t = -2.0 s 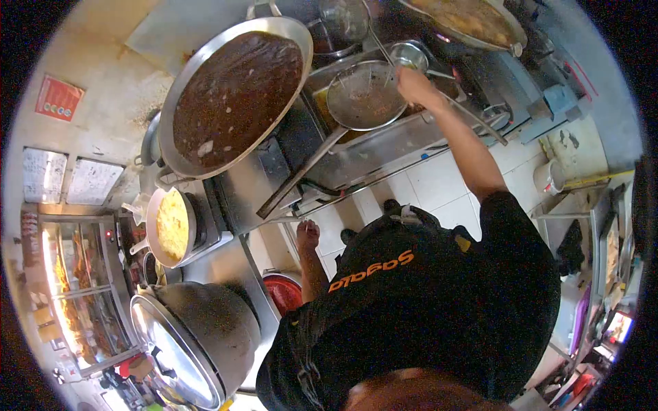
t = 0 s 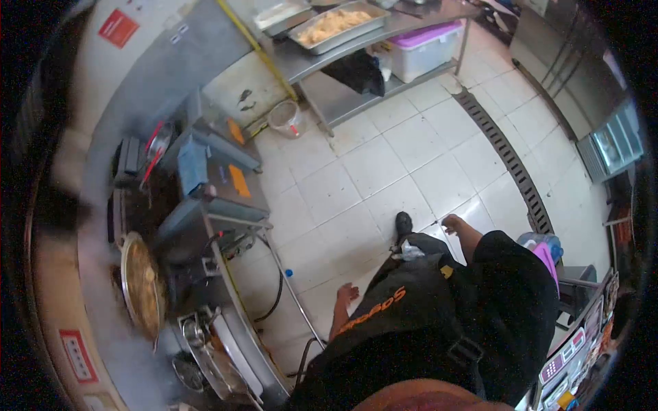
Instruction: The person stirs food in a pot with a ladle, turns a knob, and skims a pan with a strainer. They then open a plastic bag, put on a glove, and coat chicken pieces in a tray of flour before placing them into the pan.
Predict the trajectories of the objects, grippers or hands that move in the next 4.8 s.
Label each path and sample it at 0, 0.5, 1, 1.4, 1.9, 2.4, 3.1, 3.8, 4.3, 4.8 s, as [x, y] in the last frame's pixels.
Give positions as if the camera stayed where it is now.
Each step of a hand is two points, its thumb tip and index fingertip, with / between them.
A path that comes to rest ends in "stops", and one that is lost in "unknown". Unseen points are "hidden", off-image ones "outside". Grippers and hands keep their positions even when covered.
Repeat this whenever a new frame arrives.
clear plastic glove: hidden hidden [462, 85] [470, 53] [504, 49] [528, 62] [535, 67] stops
left hand: [347, 282]/[351, 283] [396, 121]/[396, 123] [442, 74]/[442, 80] [467, 50]/[472, 55] [507, 49]/[506, 52] [531, 61]/[530, 61] [538, 66]/[540, 69] [541, 72]/[538, 72] [541, 71]/[543, 73] [550, 65]/[551, 67]
right hand: [442, 224]/[444, 225] [465, 168]/[453, 161] [467, 80]/[466, 81] [477, 48]/[476, 50] [512, 46]/[512, 47] [532, 64]/[533, 69] [540, 70]/[541, 76] [544, 74]/[542, 77] [540, 67]/[538, 70] [530, 72]/[529, 75]

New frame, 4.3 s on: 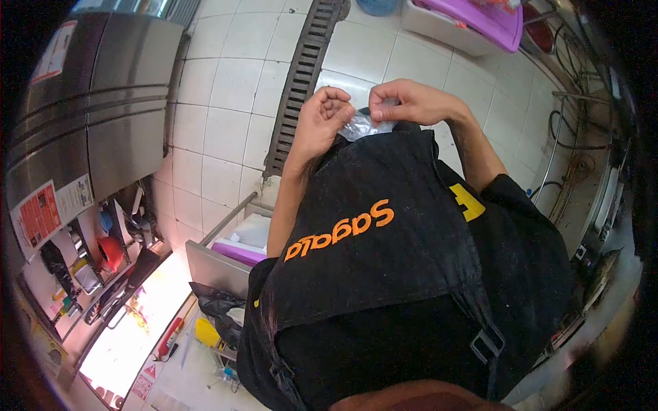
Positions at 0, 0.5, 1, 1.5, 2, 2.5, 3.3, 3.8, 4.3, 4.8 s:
clear plastic glove: [363, 124] [355, 116] [335, 104] [334, 111] [323, 129] [273, 132] [263, 114] [288, 119] [302, 91] [326, 35]
left hand: [353, 108]/[344, 99] [314, 88]/[309, 85] [298, 87]/[311, 66] [325, 110]/[320, 99] [259, 107]/[287, 112] [209, 122]/[236, 113] [193, 111]/[224, 97] [211, 97]/[253, 84] [302, 103]/[281, 74] [261, 38]/[284, 35]
right hand: [376, 117]/[379, 119] [403, 138]/[396, 134] [376, 121]/[379, 108] [368, 121]/[361, 106] [381, 134]/[374, 125] [393, 159]/[400, 160] [391, 136]/[388, 116] [356, 89]/[338, 63] [365, 29]/[341, 45] [368, 29]/[363, 29]

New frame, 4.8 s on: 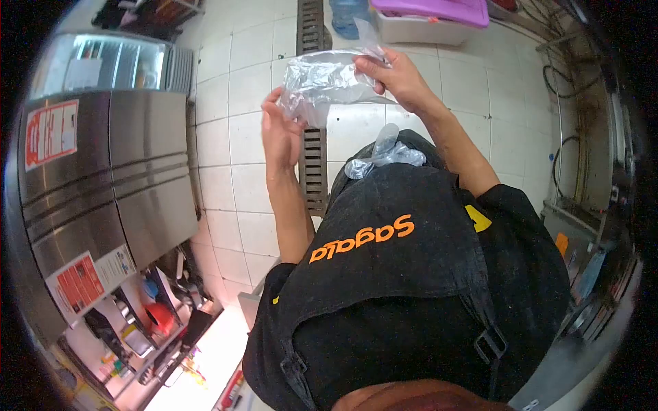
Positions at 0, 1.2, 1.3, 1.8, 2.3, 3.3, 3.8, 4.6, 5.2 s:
clear plastic glove: [327, 80] [428, 114] [429, 119] [490, 178] [510, 232] [516, 220] [517, 243] [509, 264] [520, 256]
left hand: [274, 96]/[292, 88] [406, 101]/[412, 104] [408, 109]/[413, 111] [481, 166]/[477, 168] [497, 231]/[498, 224] [514, 228]/[511, 218] [519, 241]/[519, 235] [512, 247]/[516, 247] [503, 273]/[503, 270]
right hand: [359, 65]/[354, 66] [456, 131]/[458, 130] [457, 137]/[459, 135] [499, 199]/[501, 198] [505, 242]/[515, 224] [513, 228]/[514, 228] [504, 243]/[513, 247] [504, 278]/[508, 283] [517, 266]/[515, 257]

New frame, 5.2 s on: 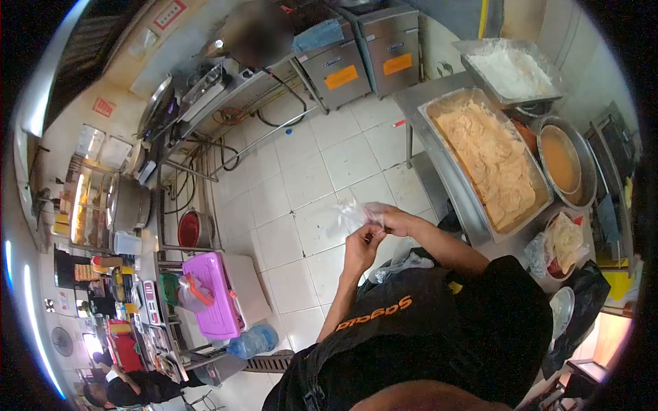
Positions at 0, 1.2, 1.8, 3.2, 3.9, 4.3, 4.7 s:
clear plastic glove: [353, 218] [487, 216] hidden hidden hidden hidden hidden
steel tray of flour and chicken: [485, 161] [485, 161] [492, 159] [431, 173] [213, 344] [169, 228] [157, 168]
left hand: [381, 232]/[379, 230] [486, 249]/[485, 246] [438, 99]/[429, 96] [346, 183]/[357, 190] [164, 385]/[177, 377] [145, 297]/[156, 291] [128, 229]/[138, 224]
right hand: [366, 210]/[362, 214] [499, 201]/[482, 189] [515, 225]/[524, 231] [508, 168]/[512, 164] [282, 270]/[292, 266] [187, 155]/[194, 150] [175, 112]/[181, 103]

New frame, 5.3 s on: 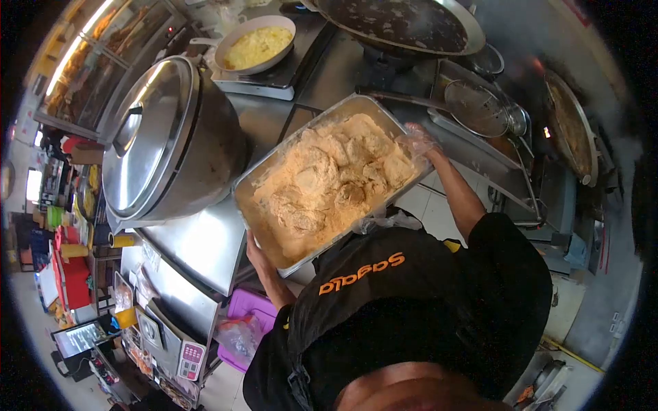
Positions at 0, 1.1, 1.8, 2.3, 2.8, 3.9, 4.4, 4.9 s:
mesh strainer with long wooden handle: [476, 109] [478, 111] [500, 123] [499, 130] [506, 136] [498, 134] [498, 134] [495, 138]
steel tray of flour and chicken: [331, 183] [335, 168] [349, 179] [356, 180] [359, 183] [360, 188] stops
left hand: [249, 234]/[258, 226] [272, 222]/[268, 219] [275, 235]/[280, 231] [281, 239]/[282, 237] [281, 246]/[285, 241] [285, 247]/[285, 244] [270, 248]/[277, 243] [273, 251]/[277, 246]
right hand: [398, 140]/[403, 125] [405, 113]/[415, 102] [459, 180]/[459, 166] [485, 203]/[490, 182] [487, 199]/[489, 189] [518, 218]/[517, 211] [516, 190]/[513, 199] [493, 163]/[497, 160]

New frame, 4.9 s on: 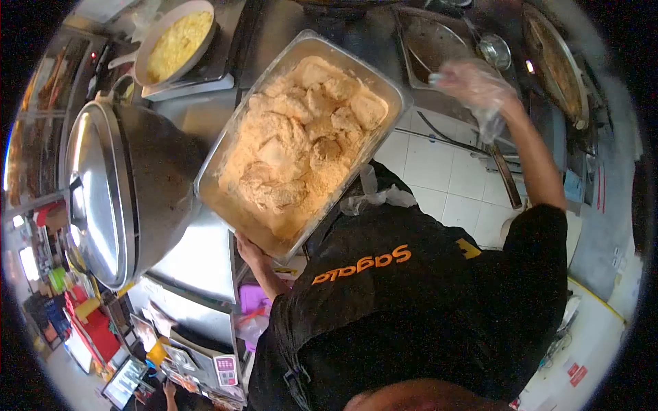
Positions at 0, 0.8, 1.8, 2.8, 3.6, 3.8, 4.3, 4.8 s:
floured chicken piece: [368, 109] [354, 92] outside hidden hidden hidden hidden hidden
floured chicken piece: [347, 122] [347, 122] [347, 122] [350, 118] [346, 118] [346, 114] [352, 106] [353, 105]
right hand: [439, 87]/[447, 81] [350, 83]/[350, 80] outside [375, 113]/[378, 111] [352, 137]/[340, 111] [350, 127]/[338, 111] [356, 108]/[353, 92] [360, 96]/[359, 89]

